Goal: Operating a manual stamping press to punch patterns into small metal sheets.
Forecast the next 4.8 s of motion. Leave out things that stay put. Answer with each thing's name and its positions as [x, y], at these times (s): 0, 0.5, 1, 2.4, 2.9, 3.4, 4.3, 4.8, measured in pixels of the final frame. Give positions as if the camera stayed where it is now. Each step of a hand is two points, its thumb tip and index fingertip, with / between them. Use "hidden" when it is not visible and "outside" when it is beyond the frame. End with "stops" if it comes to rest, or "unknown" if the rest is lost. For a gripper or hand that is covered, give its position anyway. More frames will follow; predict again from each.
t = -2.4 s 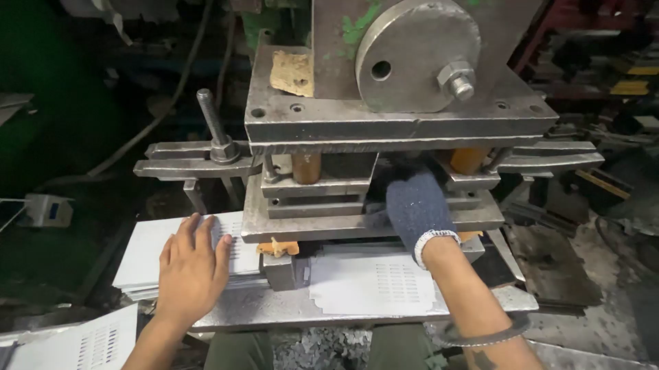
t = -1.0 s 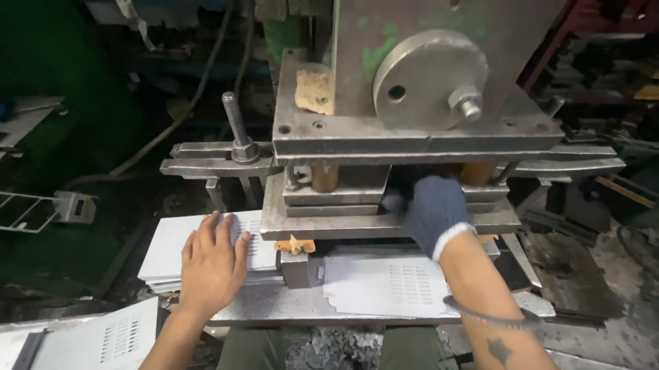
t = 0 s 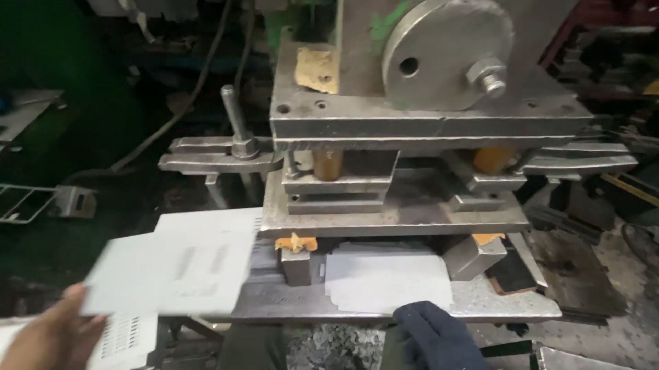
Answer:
white slotted metal sheet: [170, 272] [137, 266] [411, 227] hidden [404, 204] [395, 279] stops
white slotted metal sheet: [209, 222] [209, 222] [209, 222] [195, 250] [178, 270] [246, 279] hidden hidden
left hand: [65, 291]/[74, 301] [48, 298]/[50, 306] [319, 230]/[344, 239] [132, 287]/[134, 293] [106, 311]/[119, 305] [147, 300]/[162, 303] [206, 252]/[220, 253] [155, 247]/[148, 256]
right hand: [404, 316]/[398, 322] [408, 340]/[399, 327] [394, 342]/[393, 330] [413, 187]/[421, 196] [424, 215]/[415, 211] [418, 312]/[406, 304] [423, 182]/[427, 196] [414, 188]/[421, 199]

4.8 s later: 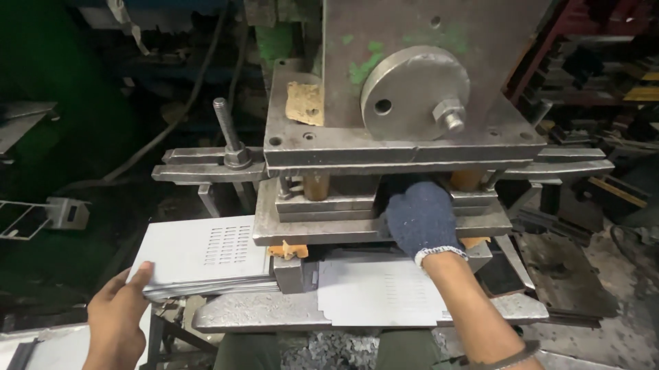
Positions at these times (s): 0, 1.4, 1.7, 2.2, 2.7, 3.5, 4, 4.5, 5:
white slotted metal sheet: [200, 252] [133, 281] [360, 252] hidden hidden hidden [384, 292] [374, 292] [374, 292]
white slotted metal sheet: hidden [196, 267] [196, 267] [196, 267] [196, 267] [186, 277] [150, 302] [390, 238] hidden
left hand: [143, 266]/[136, 275] [50, 319]/[58, 319] [270, 269]/[288, 278] [260, 286]/[280, 289] [108, 329]/[150, 326] [124, 321]/[123, 329] [109, 333]/[122, 334] [297, 256]/[310, 255] [202, 264]/[211, 260]
right hand: [397, 198]/[404, 209] [410, 345]/[405, 339] [373, 324]/[372, 314] [386, 199]/[392, 205] [392, 202]/[400, 209] [403, 206]/[404, 207] [408, 337]/[406, 328] unknown

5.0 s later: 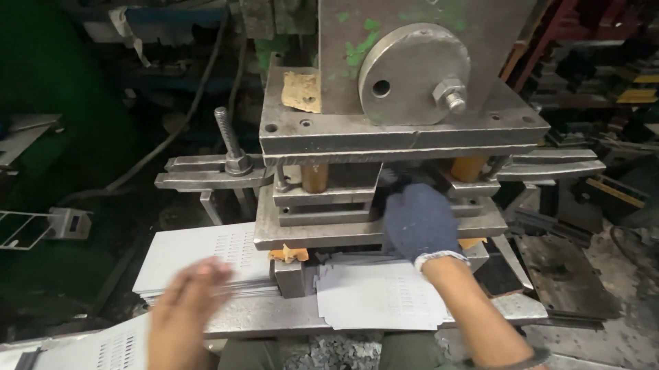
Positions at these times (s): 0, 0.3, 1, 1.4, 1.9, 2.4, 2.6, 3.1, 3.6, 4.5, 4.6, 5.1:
white slotted metal sheet: [201, 255] [201, 255] [201, 255] [199, 256] [138, 274] [392, 237] [417, 203] hidden hidden [391, 296] [372, 300] [372, 300]
white slotted metal sheet: hidden hidden hidden hidden [194, 262] [194, 262] [194, 262] [194, 262] [194, 262] [259, 281] [327, 276] hidden
left hand: [205, 269]/[213, 265] [144, 273]/[122, 280] [142, 274]/[136, 291] [118, 284]/[123, 295] [49, 304]/[53, 312] [294, 258]/[308, 261] [300, 234]/[327, 241] [158, 272]/[159, 267] [119, 290]/[117, 297] [150, 309]/[159, 311] [217, 291]/[229, 292] [278, 248]/[298, 247]
right hand: [398, 197]/[402, 208] [402, 200]/[408, 210] [400, 197]/[405, 207] [403, 209]/[406, 215] [420, 328]/[409, 326] unknown

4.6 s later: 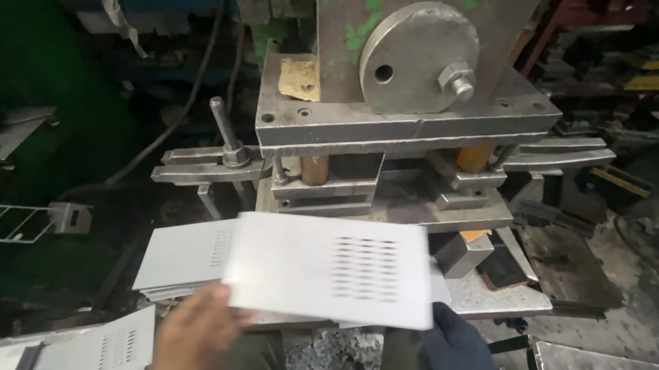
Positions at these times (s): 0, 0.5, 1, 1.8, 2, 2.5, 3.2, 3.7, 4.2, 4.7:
white slotted metal sheet: [327, 270] hidden hidden [380, 225] [380, 287] [369, 296] stops
white slotted metal sheet: [191, 255] [191, 255] [191, 255] [188, 264] [187, 264] [165, 271] [394, 231] [394, 207] [395, 188] [396, 173]
left hand: [216, 286]/[229, 287] [278, 243]/[297, 241] [134, 267]/[120, 266] [119, 291]/[121, 300] [119, 293]/[119, 305] [91, 315]/[92, 321] [301, 249]/[316, 254] [274, 274]/[288, 276] [216, 297]/[226, 296] [151, 286]/[149, 286]
right hand: [418, 315]/[415, 311] [380, 200]/[387, 204] [387, 194]/[396, 204] [409, 260]/[400, 252] [416, 331]/[408, 324] [398, 350]/[405, 313] [386, 287]/[389, 270] [384, 200]/[392, 204] [386, 208]/[390, 210] [401, 192]/[402, 195]

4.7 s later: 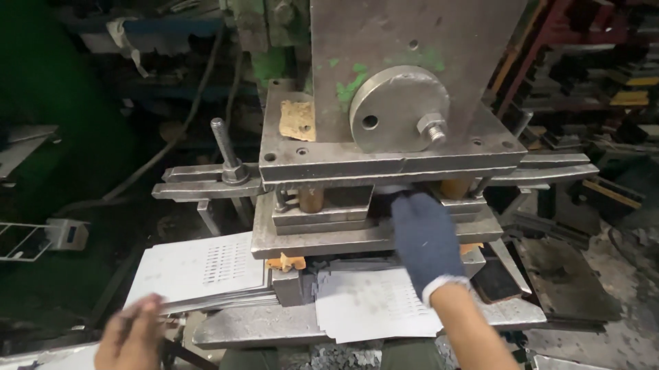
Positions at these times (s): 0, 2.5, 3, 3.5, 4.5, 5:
white slotted metal sheet: [391, 189] [379, 306] [379, 306] [379, 306] hidden hidden
white slotted metal sheet: hidden [199, 277] [199, 277] [199, 277] [378, 250] [380, 234]
left hand: [151, 301]/[150, 301] [238, 335]/[251, 338] unknown
right hand: [397, 207]/[398, 210] [391, 214]/[396, 219] [386, 217]/[390, 218] [394, 220]/[403, 220] unknown

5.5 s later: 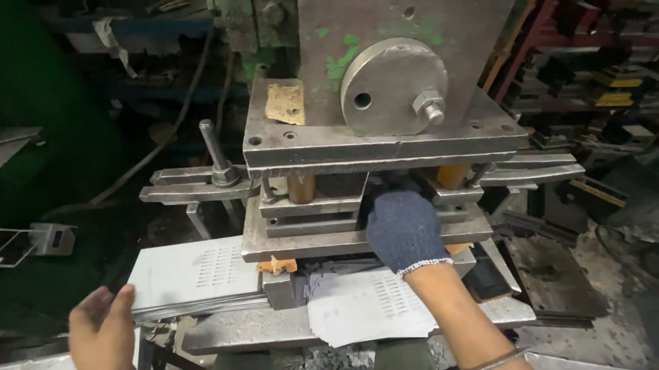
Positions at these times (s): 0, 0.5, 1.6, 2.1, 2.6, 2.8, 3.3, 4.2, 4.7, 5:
white slotted metal sheet: [378, 212] [381, 189] [373, 304] [373, 304] [373, 304] [373, 304] [373, 304] [373, 304] [373, 304] hidden
white slotted metal sheet: [194, 273] [190, 272] [298, 286] [330, 214] [329, 216] [378, 223] hidden hidden [372, 247] [380, 303]
white slotted metal sheet: hidden hidden [197, 280] [197, 280] [197, 280] [197, 280] [197, 280] [182, 287] [139, 318] [225, 303]
left hand: [127, 291]/[107, 295] [118, 293]/[122, 301] [183, 309]/[196, 306] [253, 262]/[272, 264] [189, 317]/[199, 318] [195, 316]/[202, 317] [169, 311]/[180, 309] [110, 327]/[114, 340] [94, 350]/[101, 349] [139, 351]/[142, 338]
right hand: [378, 215]/[384, 217] [382, 211]/[386, 216] [406, 329]/[401, 320] [383, 204]/[389, 214] [398, 214]/[395, 211] [401, 227]/[383, 228] [402, 207]/[405, 216] [393, 210]/[394, 215] [396, 288]/[385, 283] [407, 340]/[393, 336]

